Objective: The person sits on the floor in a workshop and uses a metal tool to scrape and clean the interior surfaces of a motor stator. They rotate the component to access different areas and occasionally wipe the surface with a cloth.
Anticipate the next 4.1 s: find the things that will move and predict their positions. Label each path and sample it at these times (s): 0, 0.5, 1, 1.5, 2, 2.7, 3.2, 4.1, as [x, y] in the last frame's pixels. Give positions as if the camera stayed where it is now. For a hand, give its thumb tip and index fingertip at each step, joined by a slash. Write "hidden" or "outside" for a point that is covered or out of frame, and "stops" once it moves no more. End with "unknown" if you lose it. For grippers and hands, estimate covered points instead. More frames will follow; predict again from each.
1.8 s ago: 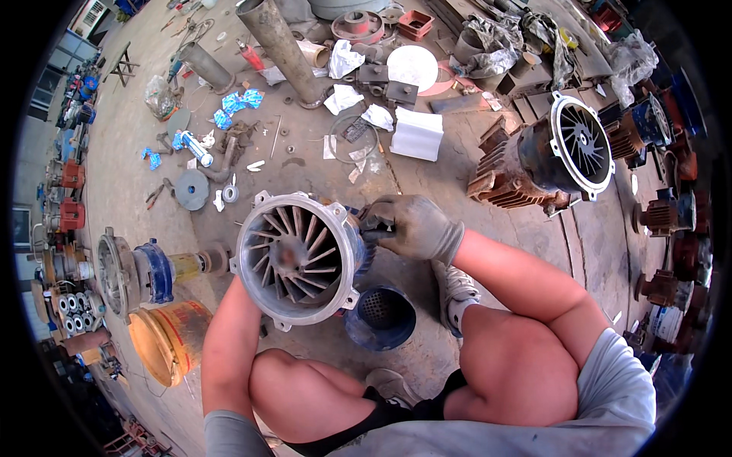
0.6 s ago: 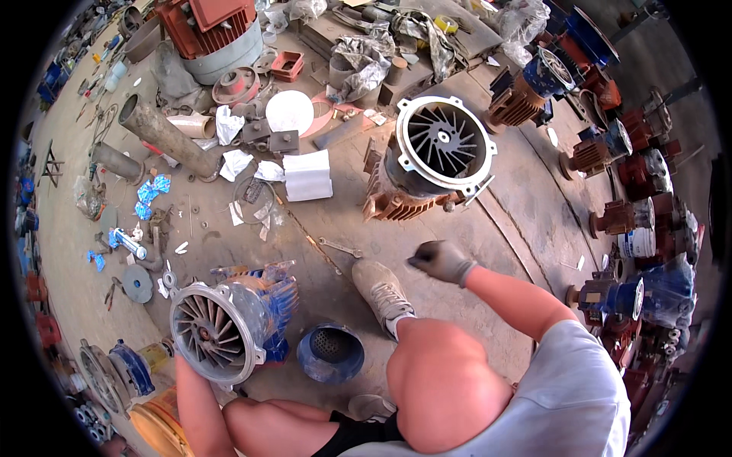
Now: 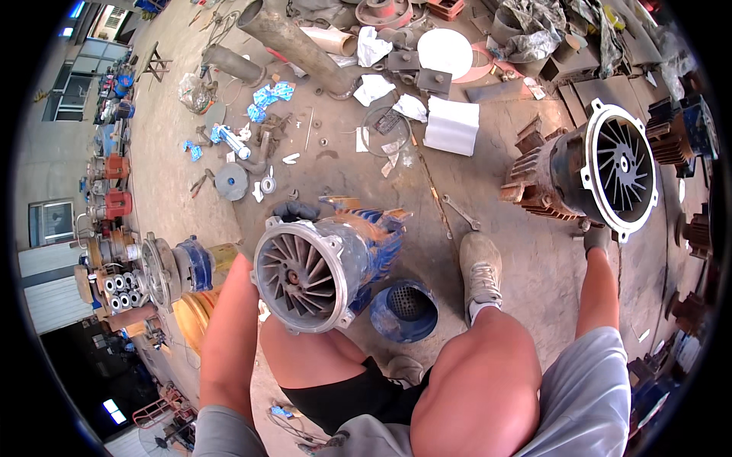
blue motor with silver impeller housing: [320, 267] [313, 273] [326, 271] [298, 286] stops
metal T-handle wrench: [586, 236] [589, 386] hidden [293, 369] [291, 366] [302, 360] [315, 394] [309, 337]
left hand: [282, 227]/[293, 220] [278, 251]/[251, 231] [326, 246]/[277, 207] [387, 316]/[352, 265] [361, 286]/[331, 261] [364, 292]/[339, 268] [380, 300]/[357, 275] [378, 280]/[364, 248]
right hand: [581, 220]/[585, 220] [576, 373]/[573, 359] unknown

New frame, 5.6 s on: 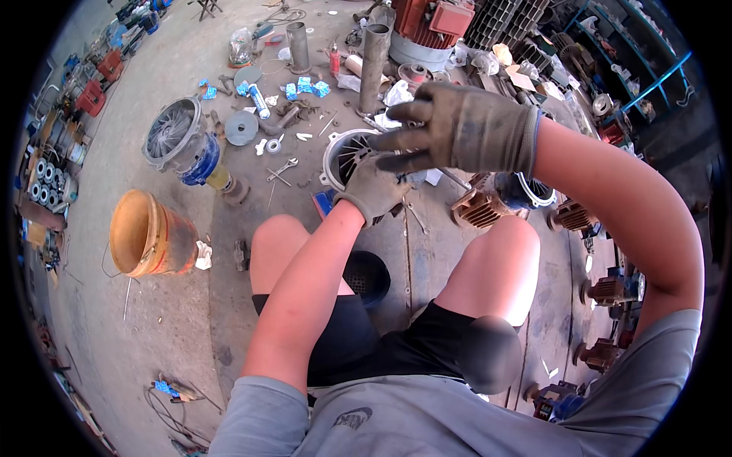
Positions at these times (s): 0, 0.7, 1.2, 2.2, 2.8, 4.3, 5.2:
metal T-handle wrench: [428, 165] [417, 154] [408, 156] [401, 178] [397, 169] [414, 177] [439, 198]
left hand: [416, 180]/[411, 162] [409, 182]/[407, 164] [415, 182]/[407, 169] [409, 199]/[411, 183] [401, 191]/[397, 172] [405, 191]/[406, 178] [330, 208]/[361, 147]
right hand: [418, 149]/[372, 129] [430, 122]/[408, 91] [415, 131]/[375, 123] [405, 194]/[430, 178] [385, 146]/[386, 168] [414, 177]/[391, 152] [449, 185]/[445, 183]

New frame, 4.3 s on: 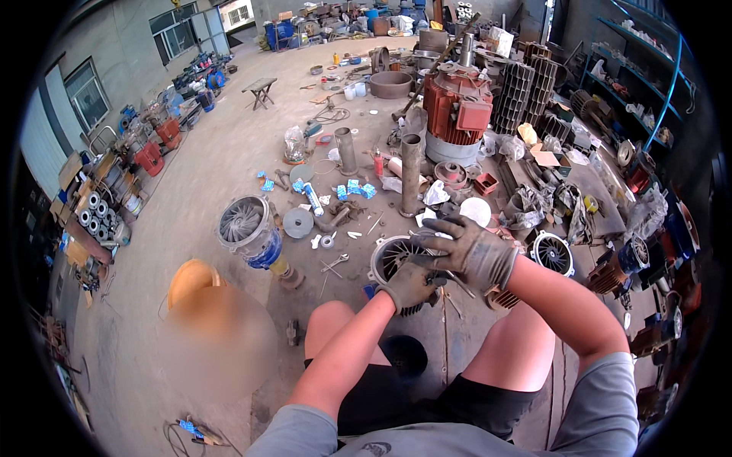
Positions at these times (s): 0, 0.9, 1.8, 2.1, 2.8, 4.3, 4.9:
blue motor with silver impeller housing: [398, 267] [403, 270] [415, 264] [414, 267] [407, 263] stops
metal T-handle wrench: [445, 271] [463, 287] [471, 272] [466, 271] [465, 257] [459, 257] [455, 249]
left hand: [440, 281]/[441, 271] [378, 296]/[404, 247] [421, 288]/[415, 239] [408, 290]/[422, 242] [440, 284]/[445, 248] [451, 274]/[449, 264] [453, 275]/[447, 260]
right hand: [442, 271]/[423, 254] [471, 275]/[468, 274] [480, 267]/[473, 261] [473, 267]/[463, 263] [451, 260]/[455, 268] [459, 263]/[479, 255] [458, 254]/[462, 238]

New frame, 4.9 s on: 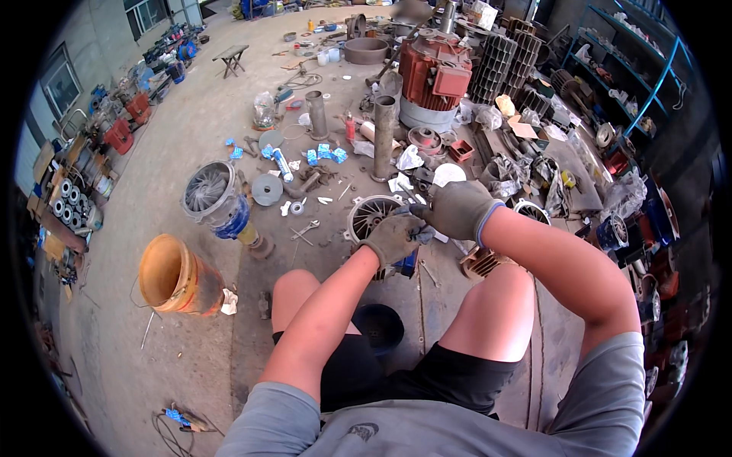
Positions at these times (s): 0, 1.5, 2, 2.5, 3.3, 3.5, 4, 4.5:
left hand: [427, 243]/[422, 227] [424, 240]/[425, 223] [429, 243]/[425, 227] [423, 242]/[421, 225] [428, 239]/[420, 228] [425, 238]/[419, 226] [427, 239]/[430, 227] [391, 261]/[390, 210]
right hand: [434, 220]/[437, 203] [448, 201]/[451, 189] [438, 222]/[415, 208] [450, 200]/[440, 184] [418, 224]/[442, 211] [434, 207]/[417, 193] [404, 233]/[435, 221] [408, 230]/[419, 235]

